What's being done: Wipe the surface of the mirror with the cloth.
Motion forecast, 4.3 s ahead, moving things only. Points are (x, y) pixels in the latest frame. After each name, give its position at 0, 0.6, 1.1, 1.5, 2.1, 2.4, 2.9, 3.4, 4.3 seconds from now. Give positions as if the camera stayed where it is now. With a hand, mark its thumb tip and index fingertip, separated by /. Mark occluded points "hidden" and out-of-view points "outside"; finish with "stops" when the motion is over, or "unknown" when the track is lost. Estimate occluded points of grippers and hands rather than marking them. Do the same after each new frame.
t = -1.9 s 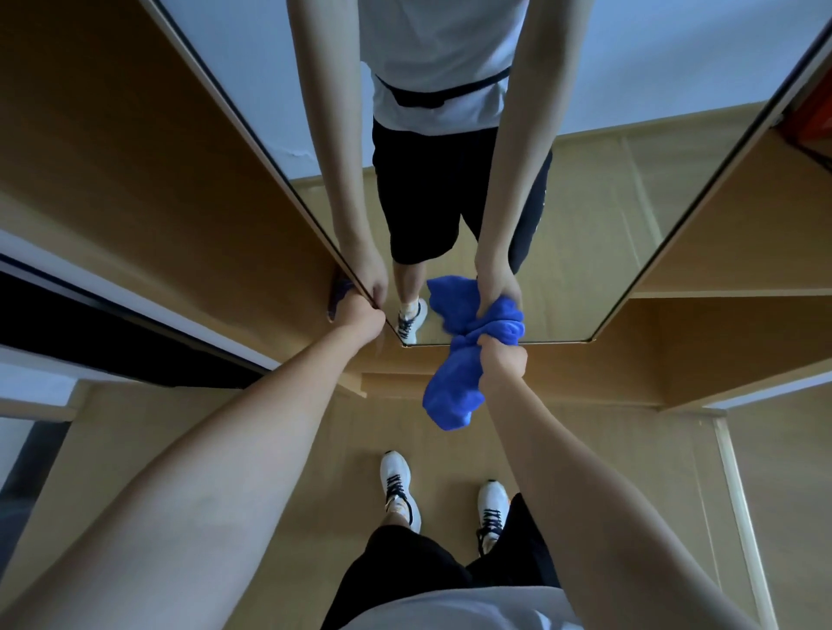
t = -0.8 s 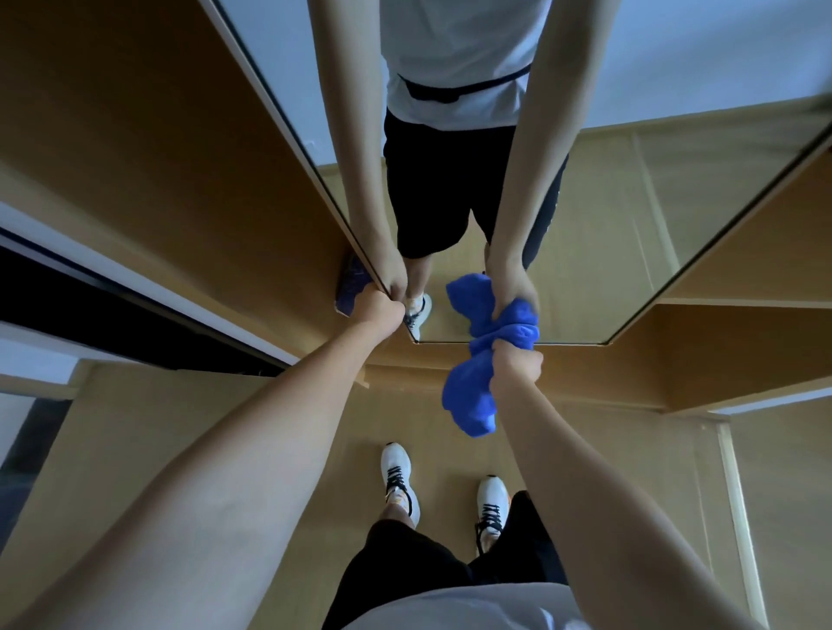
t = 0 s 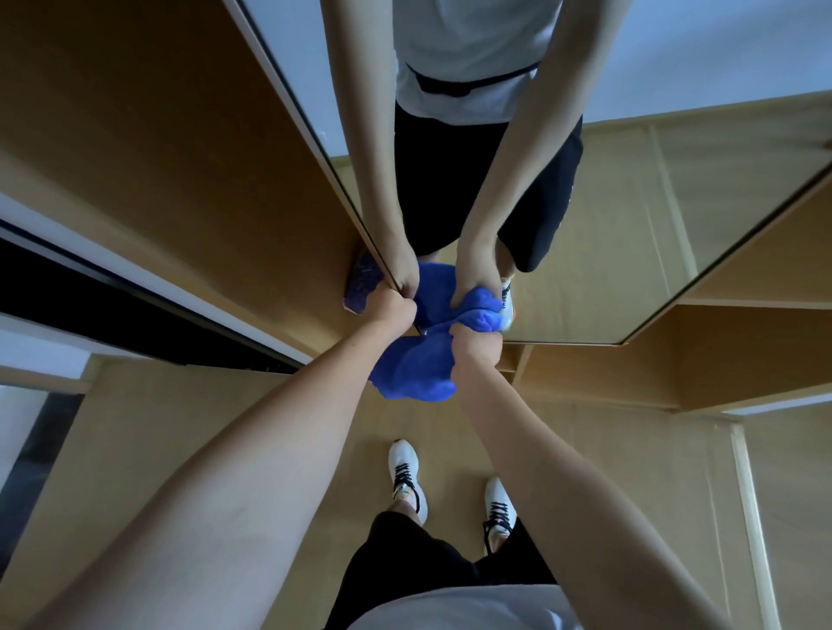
blue cloth: (424, 364) (417, 369) (454, 375) (539, 388) (446, 382) (526, 382) (533, 380) (437, 377) (398, 382)
tall framed mirror: (539, 143) (539, 143) (540, 147) (541, 148) (540, 141) (544, 142) (547, 138) (573, 140) (567, 141)
right hand: (451, 324)/(463, 331) (442, 332)/(451, 339) (482, 334)/(490, 333) (568, 342)/(576, 352) (470, 339)/(485, 343) (563, 340)/(573, 347) (573, 338)/(596, 336) (461, 331)/(489, 327) (415, 328)/(426, 334)

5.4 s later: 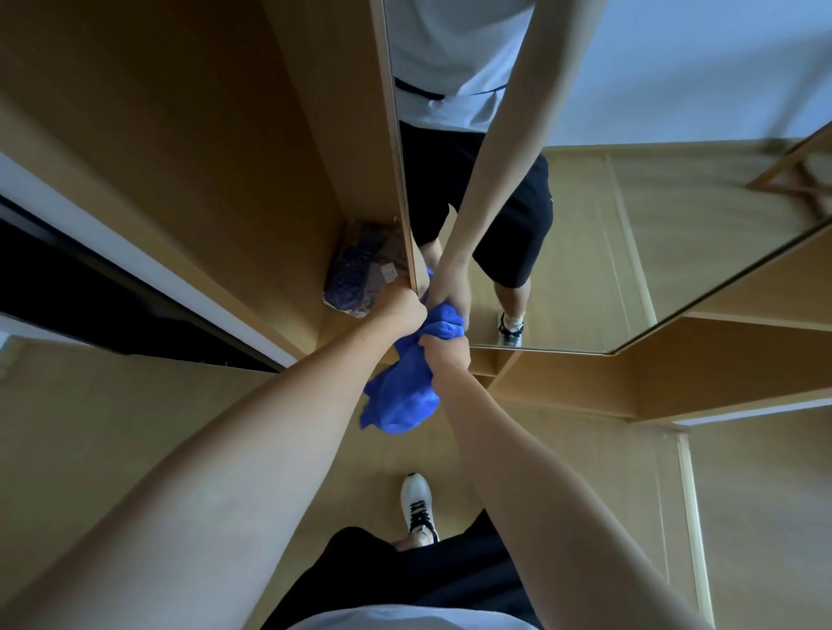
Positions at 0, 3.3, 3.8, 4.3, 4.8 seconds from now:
blue cloth: (404, 386) hidden (500, 410) (500, 411) (558, 414)
tall framed mirror: (585, 156) hidden (542, 162) (537, 162) (515, 148)

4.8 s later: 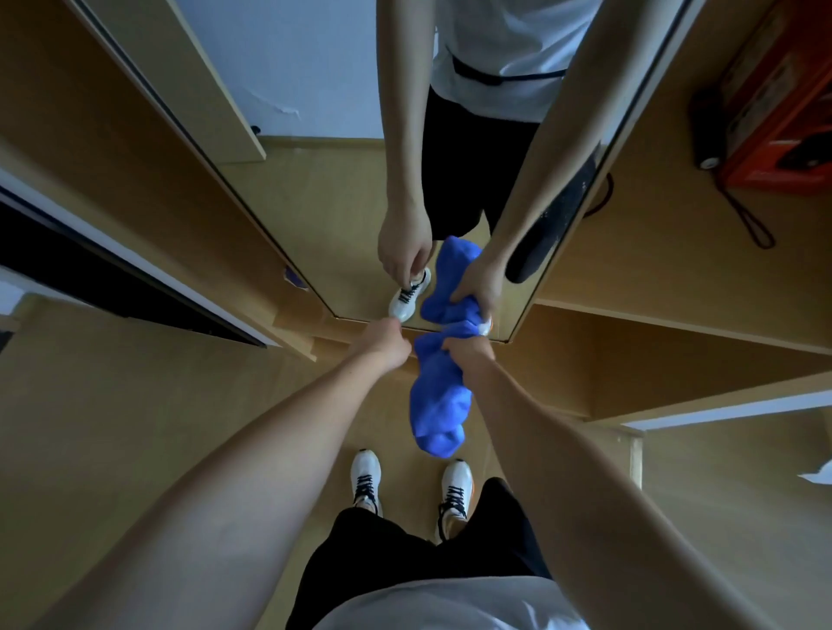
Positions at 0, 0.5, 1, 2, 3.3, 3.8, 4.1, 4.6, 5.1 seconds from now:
blue cloth: (439, 391) (479, 395) (461, 386) (287, 355) (228, 302) (39, 190) outside hidden hidden
tall framed mirror: (406, 136) (404, 138) (443, 143) (458, 167) outside hidden outside hidden hidden
left hand: (398, 337)/(400, 336) (403, 336)/(405, 336) (352, 337)/(353, 334) (311, 293)/(323, 293) (201, 165)/(229, 158) outside outside unknown
right hand: (448, 343)/(449, 352) (486, 351)/(492, 355) (466, 355)/(469, 354) (310, 320)/(314, 324) (190, 218)/(230, 220) outside unknown

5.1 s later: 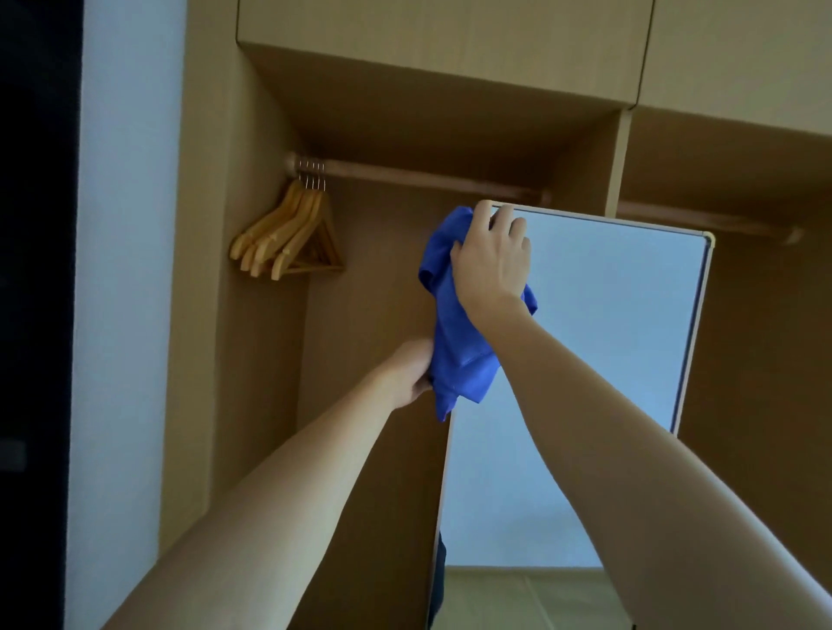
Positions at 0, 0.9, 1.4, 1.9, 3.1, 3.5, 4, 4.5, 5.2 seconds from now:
blue cloth: (460, 322) (455, 352) (464, 325) (469, 328) (464, 352) (463, 347) (461, 360) (457, 392) (460, 412)
tall framed mirror: (559, 461) (550, 469) (543, 464) (546, 460) (548, 458) (550, 457) (552, 466) (545, 473) (550, 464)
left hand: (448, 345)/(456, 345) (442, 400)/(459, 398) (455, 412)/(467, 406) (454, 415)/(464, 418) (448, 446)/(446, 443) (448, 447)/(452, 450) (445, 473)/(456, 474) (437, 503)/(440, 501) (439, 521)/(457, 518)
right hand: (474, 245)/(485, 214) (467, 279)/(488, 268) (471, 244)/(493, 219) (470, 243)/(492, 216) (470, 274)/(484, 263) (473, 276)/(485, 267) (469, 297)/(481, 277) (461, 326)/(472, 305) (464, 347)/(467, 325)

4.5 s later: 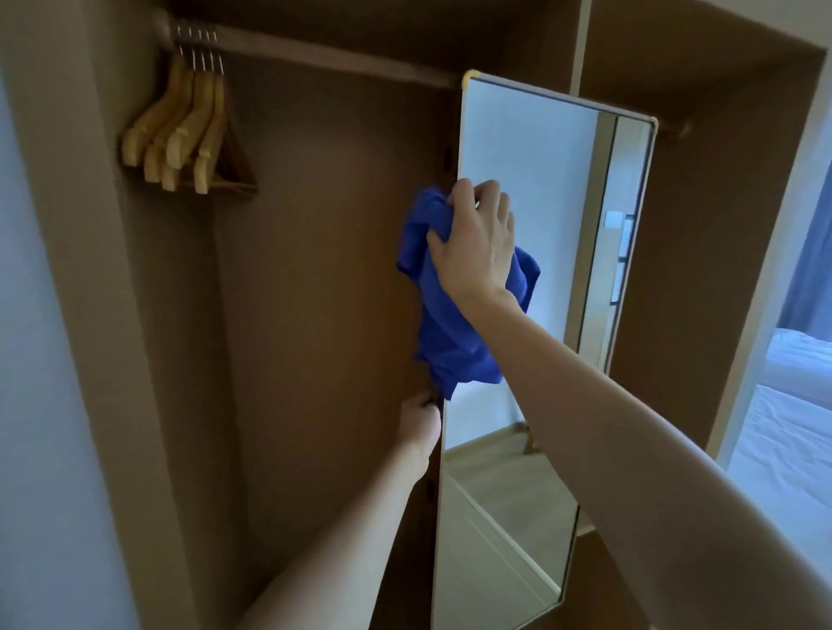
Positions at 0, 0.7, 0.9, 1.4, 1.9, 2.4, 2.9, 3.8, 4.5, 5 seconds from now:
blue cloth: (449, 301) (454, 321) (446, 380) (448, 360) (447, 367) (444, 405) (441, 456) (451, 409) (441, 491) (439, 440)
tall framed mirror: (530, 364) (532, 356) (532, 353) (534, 348) (532, 342) (531, 330) (534, 331) (539, 329) (540, 341) (539, 337)
left hand: (430, 415)/(437, 412) (436, 430)/(453, 423) (423, 443)/(437, 442) (430, 464)/(443, 465) (431, 473)/(438, 482) (430, 500)/(439, 512) (426, 516)/(429, 525) (434, 551)/(450, 548) (432, 566)/(441, 566) (432, 576)/(446, 567)
right hand: (445, 230)/(455, 205) (451, 253)/(453, 228) (444, 334)/(455, 314) (442, 306)/(454, 287) (443, 307)/(451, 289) (439, 348)/(447, 334) (439, 409)/(447, 397) (450, 356)/(460, 339) (440, 448)/(445, 439) (449, 394)/(453, 389)

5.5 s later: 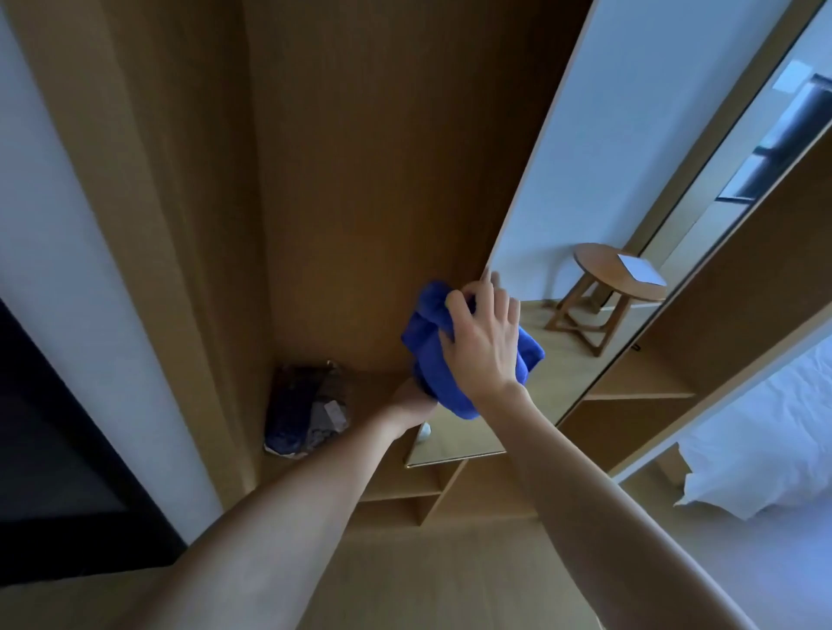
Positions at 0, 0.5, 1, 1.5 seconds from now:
blue cloth: (443, 353) (455, 339) (465, 345) (489, 334)
tall framed mirror: (630, 188) (650, 175) (662, 150) (690, 118)
left hand: (446, 389)/(448, 374) (443, 398)/(446, 397) (461, 367)/(463, 325) (492, 367)/(448, 378)
right hand: (459, 322)/(459, 311) (472, 307)/(470, 294) (465, 295)/(471, 276) (499, 196)/(507, 211)

